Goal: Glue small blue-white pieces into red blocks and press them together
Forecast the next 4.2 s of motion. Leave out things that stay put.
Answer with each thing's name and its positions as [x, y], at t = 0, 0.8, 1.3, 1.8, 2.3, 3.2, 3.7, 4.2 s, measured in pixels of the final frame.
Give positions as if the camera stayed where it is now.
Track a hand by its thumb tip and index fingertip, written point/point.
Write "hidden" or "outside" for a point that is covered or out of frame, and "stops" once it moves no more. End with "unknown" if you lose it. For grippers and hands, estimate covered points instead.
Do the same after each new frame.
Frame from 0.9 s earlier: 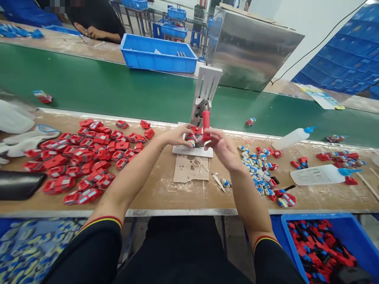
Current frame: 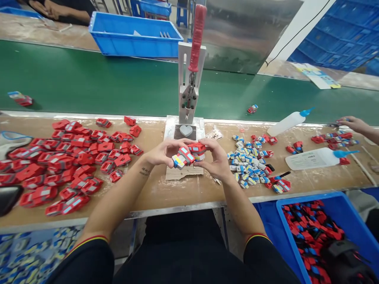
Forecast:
red block with blue-white piece attached: [183, 156] [167, 130] [175, 128] [186, 129] [191, 128] [185, 130] [185, 128] [185, 126]
red block with blue-white piece attached: [198, 148] [225, 118] [248, 115] stops
red toy assembly with black rod: [280, 185] [280, 185] [280, 185] [280, 185] [280, 185] [280, 185] [285, 185] [276, 192]
red-handled press lever: [197, 38] [197, 38] [197, 38] [194, 40] [190, 121] stops
left hand: [174, 168]/[189, 156] [173, 135]/[169, 124] [181, 130]/[177, 119] [186, 131]/[186, 120] [186, 130]/[188, 119] [186, 132]/[186, 122] unknown
right hand: [191, 162]/[196, 143] [221, 119]/[225, 112] [222, 102]/[224, 99] [182, 45]/outside [191, 127]/[180, 126] [179, 128]/[190, 133] [275, 182]/[289, 178] [261, 199]/[284, 195]

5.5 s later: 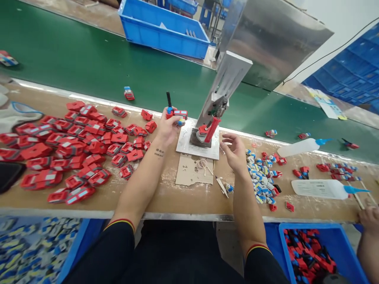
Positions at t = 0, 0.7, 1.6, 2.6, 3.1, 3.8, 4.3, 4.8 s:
red block with blue-white piece attached: [203, 132] [203, 132] [203, 132] [203, 132] [203, 132] [203, 132] [213, 155] [222, 162]
red toy assembly with black rod: [176, 115] [192, 146] [190, 133] [196, 138] [196, 135] [190, 137] [203, 155] [196, 147]
red-handled press lever: [212, 129] [212, 129] [212, 129] [212, 130] [209, 129] [247, 56] stops
left hand: [180, 119]/[174, 112] [200, 154]/[213, 142] [191, 138]/[199, 123] [195, 139]/[204, 131] [193, 136]/[200, 132] [201, 140]/[196, 137] [213, 156]/[212, 153] [205, 140]/[201, 138]
right hand: [219, 143]/[222, 137] [198, 137]/[201, 126] [218, 136]/[220, 135] [208, 144]/[208, 134] [208, 141]/[208, 135] [241, 123]/[246, 108] [220, 162]/[234, 159] [230, 170]/[230, 175]

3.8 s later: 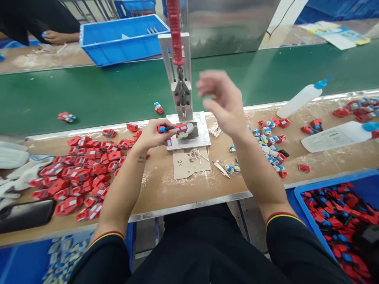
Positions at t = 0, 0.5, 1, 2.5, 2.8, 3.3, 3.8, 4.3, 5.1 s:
red block with blue-white piece attached: [183, 130] [195, 142] [205, 145] hidden hidden [247, 101] stops
red toy assembly with black rod: [166, 133] [176, 146] [168, 141] [183, 124] [184, 124] [186, 124] [187, 125] [184, 126] [181, 124]
red block with grey stripes: [141, 155] [141, 155] [141, 155] [141, 155] [141, 155] [141, 155] [141, 155] [141, 155] [152, 151]
red-handled press lever: [175, 30] [175, 30] [175, 30] [177, 30] [186, 114] [183, 120] [183, 121] [185, 119] [184, 117]
left hand: [178, 132]/[175, 130] [187, 143]/[187, 140] [171, 131]/[173, 130] [186, 126]/[179, 121] [187, 126]/[180, 121] [188, 127]/[181, 122] [189, 127]/[182, 122] [189, 127]/[182, 121] [148, 157]/[150, 157]
right hand: [197, 101]/[193, 83] [197, 146]/[204, 139] [210, 151]/[207, 156] [168, 69]/[169, 43] [178, 105]/[170, 99] [183, 125]/[182, 111] [178, 131]/[179, 124] [177, 129]/[181, 127] [198, 156]/[197, 151]

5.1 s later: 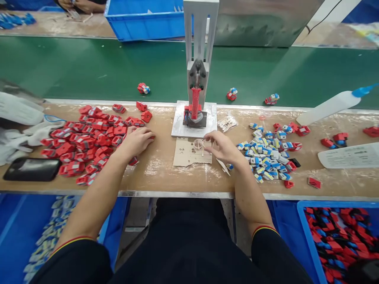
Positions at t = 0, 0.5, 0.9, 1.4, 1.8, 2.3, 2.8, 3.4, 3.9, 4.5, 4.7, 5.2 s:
red block with grey stripes: [156, 132] [165, 132] [178, 134] [191, 148] [192, 148] [189, 148] [186, 143] [189, 144] [189, 145] [188, 145] stops
thin glue applicator stick: [207, 148] [199, 144] [205, 141] [200, 143] [199, 144] [202, 143] [201, 145] [199, 144] [198, 144] [198, 144] [199, 144] [204, 145]
left hand: [152, 139]/[154, 140] [157, 118]/[170, 127] [182, 138]/[178, 130] [194, 152]/[196, 142] [195, 153]/[197, 143] [194, 152]/[195, 142] [189, 147]/[191, 139] [193, 148]/[193, 141] [193, 148]/[194, 141] [191, 148]/[193, 140] stops
right hand: [202, 147]/[202, 143] [197, 142]/[195, 145] [205, 139]/[205, 141] [204, 138]/[210, 141] [200, 140]/[205, 143] [203, 140]/[206, 142] [203, 143]/[202, 146] [202, 140]/[208, 142] [199, 142]/[203, 144] [201, 142]/[205, 143] [201, 142]/[205, 143] [203, 143]/[204, 145]

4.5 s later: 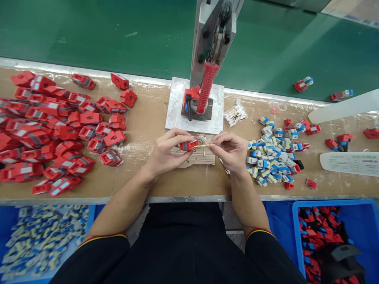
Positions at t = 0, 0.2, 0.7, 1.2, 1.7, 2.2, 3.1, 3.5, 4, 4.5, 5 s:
red block with grey stripes: [189, 145] [188, 145] [187, 143] [174, 127] [185, 136] [188, 140] [186, 138] [185, 150] [189, 156] [188, 161] [195, 168]
small blue-white piece with yellow stripe: hidden hidden hidden [268, 141] [241, 130] [217, 139] [194, 147] [191, 164] [193, 171] [191, 177] [199, 185]
left hand: [192, 149]/[196, 141] [190, 148]/[195, 140] [190, 148]/[193, 139] [181, 139]/[174, 121] [190, 148]/[189, 130] [193, 151]/[193, 134] [195, 157]/[193, 139] [194, 170]/[183, 139] [194, 181]/[190, 147] [193, 188]/[188, 151] [200, 194]/[197, 157]
right hand: [207, 145]/[212, 146] [208, 144]/[212, 145] [208, 143]/[209, 145] [257, 140]/[256, 136] [239, 139]/[241, 125] [212, 152]/[222, 137] [187, 151]/[192, 144] [198, 175]/[205, 131] [197, 177]/[195, 144] [197, 185]/[195, 149] [220, 187]/[197, 157]

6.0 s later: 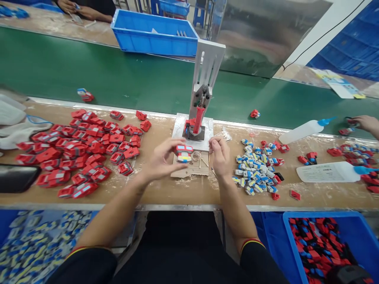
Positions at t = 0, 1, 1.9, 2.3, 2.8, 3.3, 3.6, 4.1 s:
red toy assembly with black rod: [191, 125] [191, 125] [199, 131] [199, 141] [204, 148] [217, 146] [265, 167] [264, 167]
red block with grey stripes: [184, 149] [180, 126] [174, 128] [174, 150] [178, 157] [180, 158] [178, 151] [178, 152]
small blue-white piece with yellow stripe: [184, 159] [182, 131] [167, 133] [165, 159] [169, 165] [169, 167] [167, 160] [168, 160]
red-handled press lever: [198, 121] [223, 28] [218, 42] stops
left hand: [187, 166]/[186, 145] [182, 135]/[188, 127] [167, 141]/[178, 128] [164, 173]/[180, 151] [166, 180]/[184, 158] [165, 182]/[186, 158] [166, 172]/[184, 148] [169, 172]/[185, 148]
right hand: [212, 138]/[208, 143] [223, 42]/[224, 9] [199, 132]/[207, 131] [203, 141]/[212, 142] [206, 157]/[218, 150] [224, 153]/[220, 152] [247, 159]/[240, 155] [256, 160]/[244, 150]

